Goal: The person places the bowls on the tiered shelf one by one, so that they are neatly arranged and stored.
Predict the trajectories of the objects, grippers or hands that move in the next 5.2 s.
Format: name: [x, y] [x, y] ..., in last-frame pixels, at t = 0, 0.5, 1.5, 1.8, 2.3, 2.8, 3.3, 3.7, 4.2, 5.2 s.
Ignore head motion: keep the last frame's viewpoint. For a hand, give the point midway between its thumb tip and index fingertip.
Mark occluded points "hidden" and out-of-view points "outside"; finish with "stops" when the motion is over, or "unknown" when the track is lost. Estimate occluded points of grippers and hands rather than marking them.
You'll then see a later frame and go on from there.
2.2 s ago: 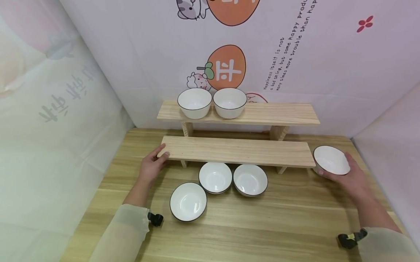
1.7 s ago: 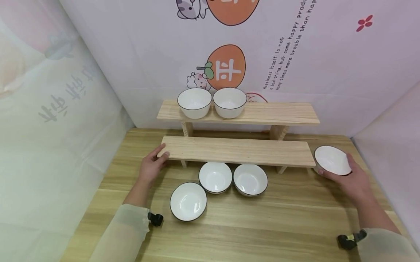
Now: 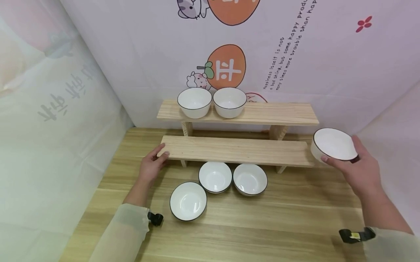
large white bowl with black rim: [335, 146] [329, 139] [306, 122] [298, 118] [286, 113] [278, 107] [270, 104] stops
right hand: [345, 147] [339, 139] [316, 121] [307, 116] [294, 110] [286, 104] [277, 101] [275, 100] [280, 101] [295, 118]

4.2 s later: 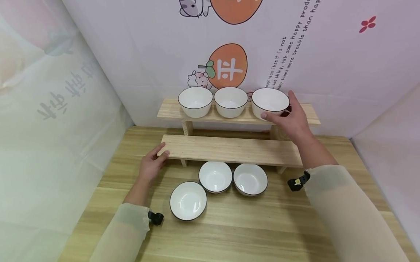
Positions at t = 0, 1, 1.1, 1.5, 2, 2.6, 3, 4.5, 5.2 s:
left hand: [171, 147] [171, 147] [170, 146] [171, 146] [171, 147] [171, 146] [171, 146] [166, 159] [183, 186]
right hand: [281, 101] [296, 119] [297, 121] [301, 130] [307, 139] [307, 146] stops

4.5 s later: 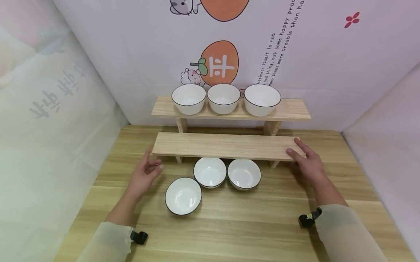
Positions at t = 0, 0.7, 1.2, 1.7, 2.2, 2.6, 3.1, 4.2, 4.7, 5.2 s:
white bowl with black rim: [183, 196] [183, 196] [183, 196] [183, 196] [184, 196] [183, 193] [183, 184] [196, 172] [205, 165] [214, 160]
left hand: [160, 157] [178, 183] [182, 196] [183, 196] [185, 197] [184, 193] [185, 185] [198, 172] [206, 165] [215, 159]

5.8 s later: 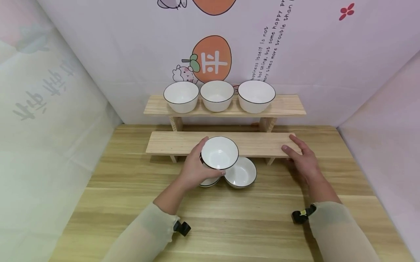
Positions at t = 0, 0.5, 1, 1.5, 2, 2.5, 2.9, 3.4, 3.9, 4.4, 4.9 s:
white bowl with black rim: [219, 154] [228, 150] [237, 145] [244, 142] [251, 138] [256, 136] stops
left hand: [220, 154] [233, 151] [238, 144] [245, 140] [252, 137] [256, 134] [257, 134] [252, 134] [240, 140] [227, 151] [214, 159]

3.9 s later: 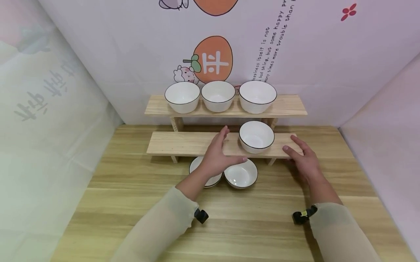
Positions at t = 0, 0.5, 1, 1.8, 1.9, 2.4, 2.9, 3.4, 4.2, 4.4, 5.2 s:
left hand: [241, 140] [228, 152] [215, 159] [202, 168] [202, 170] [203, 174] [207, 175] [207, 174] [207, 176] [208, 175] [211, 167]

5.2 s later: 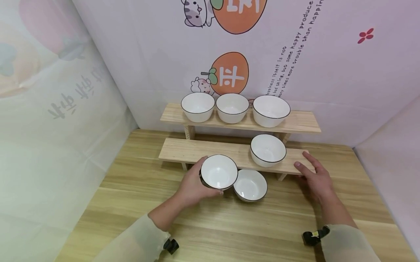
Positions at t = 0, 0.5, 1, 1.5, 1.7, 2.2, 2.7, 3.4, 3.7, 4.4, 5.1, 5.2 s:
white bowl with black rim: [219, 172] [221, 165] [224, 158] [226, 153] [227, 152] [229, 148] stops
left hand: [222, 175] [224, 167] [227, 160] [226, 153] [228, 151] [231, 148] [234, 146] [227, 147] [223, 150] [223, 163] [232, 179] [234, 180]

